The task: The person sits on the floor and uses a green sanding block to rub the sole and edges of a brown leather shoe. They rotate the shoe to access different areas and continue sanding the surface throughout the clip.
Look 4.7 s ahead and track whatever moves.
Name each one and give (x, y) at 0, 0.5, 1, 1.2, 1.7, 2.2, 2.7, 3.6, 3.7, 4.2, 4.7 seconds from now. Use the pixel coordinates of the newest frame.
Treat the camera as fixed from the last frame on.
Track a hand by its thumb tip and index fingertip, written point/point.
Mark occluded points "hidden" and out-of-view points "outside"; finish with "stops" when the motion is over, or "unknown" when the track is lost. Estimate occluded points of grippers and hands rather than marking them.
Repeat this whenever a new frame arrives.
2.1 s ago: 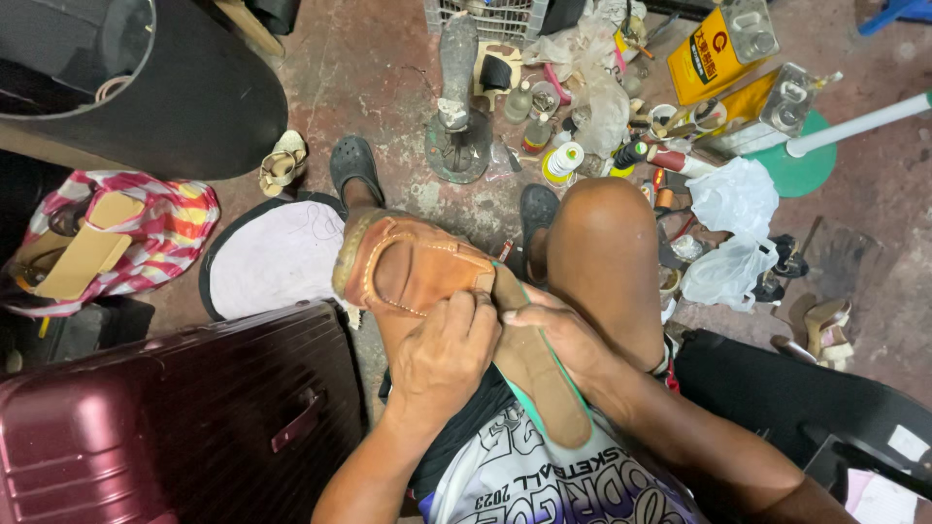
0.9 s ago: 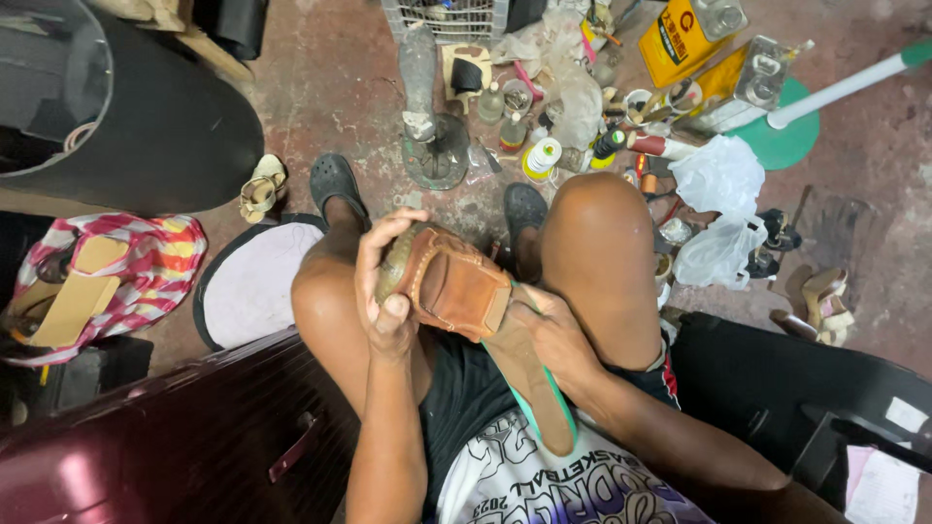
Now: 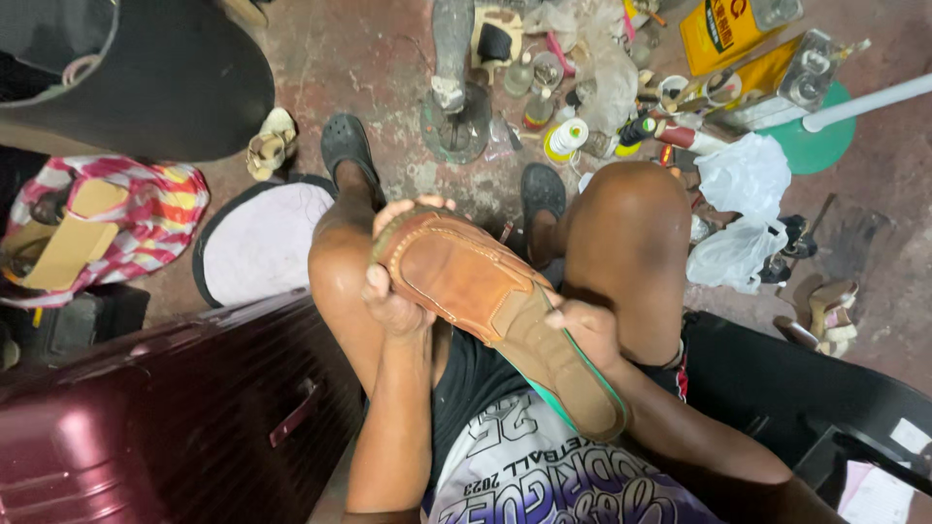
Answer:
tan insole with green edge: (553, 364) (540, 360) (533, 357) (531, 359) (526, 368) (522, 372) (532, 369) (528, 345) (533, 326) hidden hidden
left hand: (378, 276)/(414, 206) (396, 280)/(430, 209) (390, 281)/(433, 213) (386, 281)/(426, 210) (379, 278)/(424, 208) (362, 275)/(419, 206) (365, 285)/(424, 212) (379, 246)/(417, 196) (364, 237)/(405, 193) (393, 237)/(421, 202) (405, 235)/(432, 205)
right hand: (553, 316)/(503, 285) (528, 317)/(485, 286) (522, 324)/(481, 281) (550, 290)/(498, 276) (565, 278)/(472, 277) (562, 270)/(468, 267) (568, 253)/(463, 258) (516, 327)/(503, 288) (534, 361)/(542, 291) (506, 357)/(494, 343) (492, 366)/(481, 352)

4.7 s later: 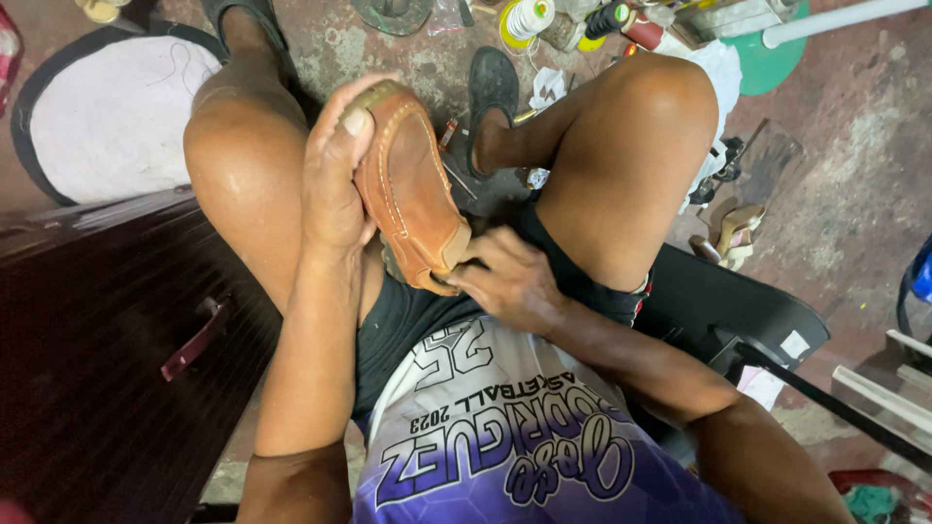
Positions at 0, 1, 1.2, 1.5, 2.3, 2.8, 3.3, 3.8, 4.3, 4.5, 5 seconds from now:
brown leather shoe: (414, 189) (408, 199) (416, 194) (413, 189) (441, 141) (452, 169) (438, 192) (439, 190) (440, 205) (435, 186) (413, 176)
left hand: (359, 116)/(391, 77) (353, 113)/(396, 85) (368, 120)/(399, 87) (356, 118)/(389, 82) (422, 117)/(362, 68) (470, 241)/(496, 197) (456, 232)/(462, 220) (457, 248)/(472, 229) (462, 269)/(473, 242) (445, 263)/(478, 228) (438, 259)/(420, 230)
right hand: (452, 287)/(442, 272) (447, 284)/(425, 258) (431, 272)/(424, 241) (432, 284)/(411, 239) (532, 165)/(451, 186) (504, 185)/(450, 210) (493, 197)/(445, 235) (486, 201)/(437, 223) (488, 207)/(439, 218) (487, 207)/(436, 219) (479, 217)/(466, 188)

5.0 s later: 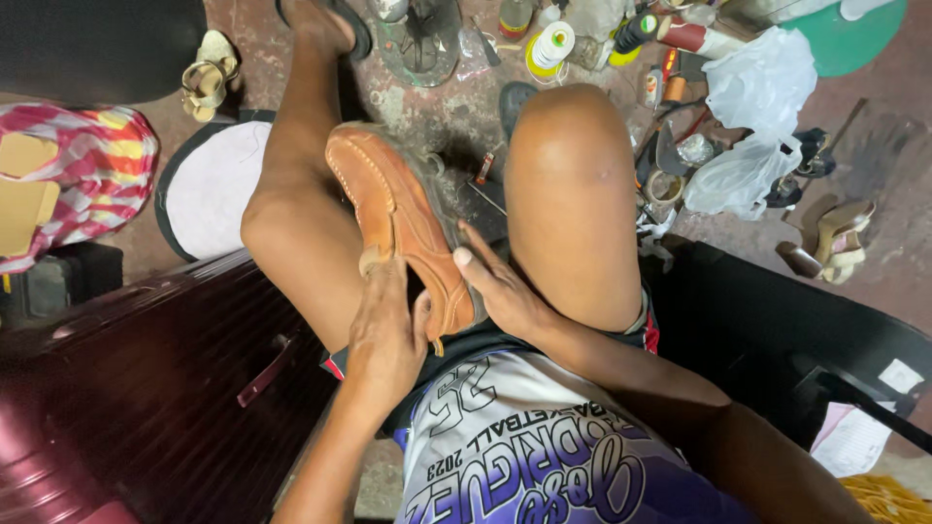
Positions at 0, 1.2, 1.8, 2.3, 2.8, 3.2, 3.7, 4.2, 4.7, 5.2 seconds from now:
brown leather shoe: (399, 226) (465, 260) (483, 261) (500, 266) (533, 293) (555, 286) (513, 309) (486, 330) (511, 312) (517, 300)
left hand: (423, 299)/(405, 274) (498, 270)/(493, 228) (498, 256)/(494, 223) (529, 268)/(527, 240) (574, 318)/(587, 295) (592, 310)/(603, 294) (513, 360)/(519, 353) (516, 343)/(522, 340) (468, 380)/(480, 362) (463, 326)/(486, 293)
right hand: (464, 254)/(463, 225) (502, 204)/(475, 158) (555, 187)/(496, 117) (548, 201)/(479, 147) (587, 199)/(541, 225) (633, 203)/(591, 233) (589, 209)/(557, 233) (544, 226)/(525, 249) (585, 226)/(563, 238) (599, 242)/(561, 214)

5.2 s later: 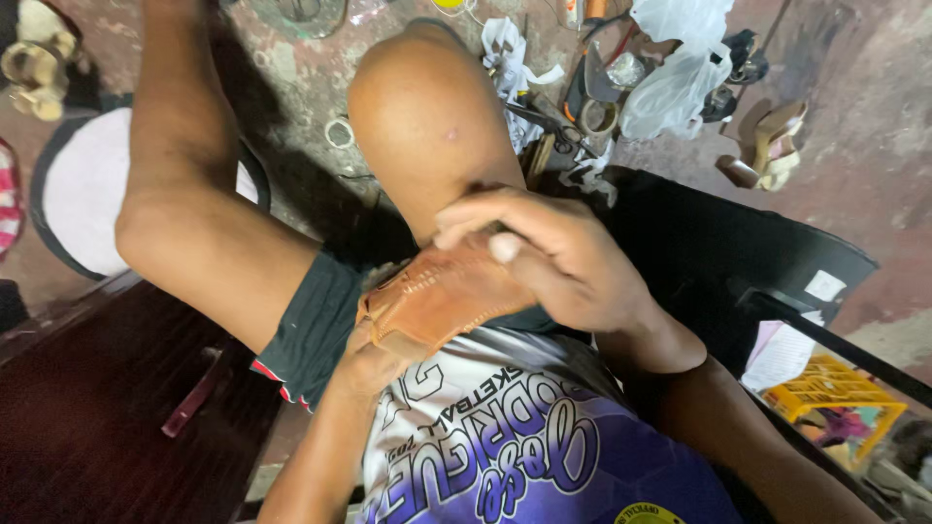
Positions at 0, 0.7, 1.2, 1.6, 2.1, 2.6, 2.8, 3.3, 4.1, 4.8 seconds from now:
brown leather shoe: (444, 298) (435, 295) (438, 290) (436, 281) (442, 291) (444, 302) (445, 296) (438, 292) (441, 287) (441, 296)
left hand: (399, 324)/(422, 281) (413, 330)/(453, 249) (410, 330)/(422, 259) (410, 310)/(430, 265) (384, 330)/(415, 267) (397, 343)/(433, 274) (384, 336)/(436, 254) (374, 322)/(461, 246) (396, 330)/(426, 271) (393, 332)/(421, 272)
right hand: (507, 245)/(462, 218) (504, 235)/(481, 238) (485, 227)/(471, 225) (490, 212)/(471, 216) (492, 225)/(472, 224) (488, 223)/(468, 226) (490, 233)/(470, 229) (487, 257)/(469, 241) (491, 239)/(472, 227) (486, 246)/(467, 232)

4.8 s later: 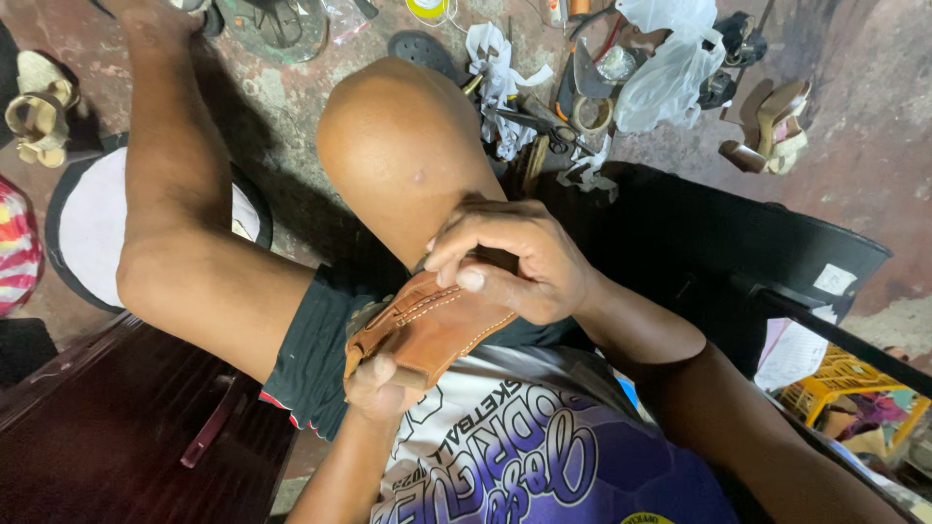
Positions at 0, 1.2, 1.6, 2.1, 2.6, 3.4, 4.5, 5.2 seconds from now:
brown leather shoe: (427, 323) (430, 313) (431, 315) (440, 310) (453, 315) (438, 333) (418, 280) (321, 254)
tan insole with green edge: hidden hidden hidden hidden hidden hidden (353, 431) (298, 412)
left hand: (386, 361)/(410, 295) (373, 346)/(412, 287) (357, 352)/(426, 275) (369, 364)/(399, 288) (413, 402)/(396, 366) (419, 365)/(396, 344) (374, 377)/(359, 395) (284, 434)/(289, 437)
right hand: (460, 276)/(442, 262) (471, 276)/(442, 253) (491, 296)/(424, 255) (501, 276)/(434, 245) (528, 208)/(475, 214) (454, 261)/(440, 251) (491, 292)/(445, 184) (352, 151)/(280, 166)

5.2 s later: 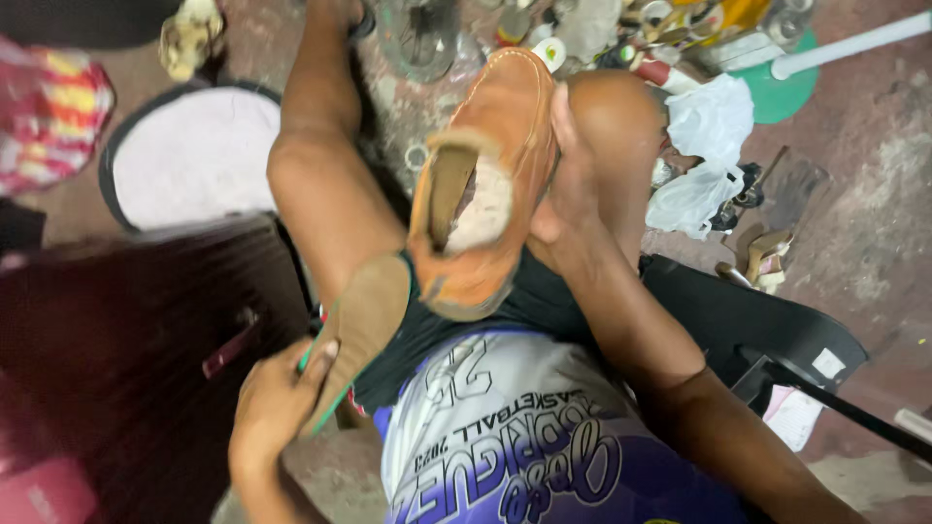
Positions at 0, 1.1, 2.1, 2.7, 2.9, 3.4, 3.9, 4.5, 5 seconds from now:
brown leather shoe: (484, 175) (459, 230) (466, 213) (460, 227) (460, 210) (474, 239) (483, 233) (489, 231) (493, 236)
tan insole with green edge: (354, 335) (377, 289) stops
left hand: (331, 352)/(324, 364) (330, 305)/(305, 297) (467, 286)/(476, 243) (485, 263)/(487, 227) (481, 250)/(480, 214) (489, 258)/(493, 229) (459, 188)/(459, 168) (475, 207)/(491, 189) (481, 192)/(492, 175)
right hand: (564, 96)/(495, 92) (487, 132)/(414, 163) (504, 171)/(482, 174) (494, 165)/(451, 152) (503, 163)/(468, 137) (566, 116)/(480, 87) (506, 140)/(456, 171) (520, 128)/(471, 158) (527, 133)/(476, 157)

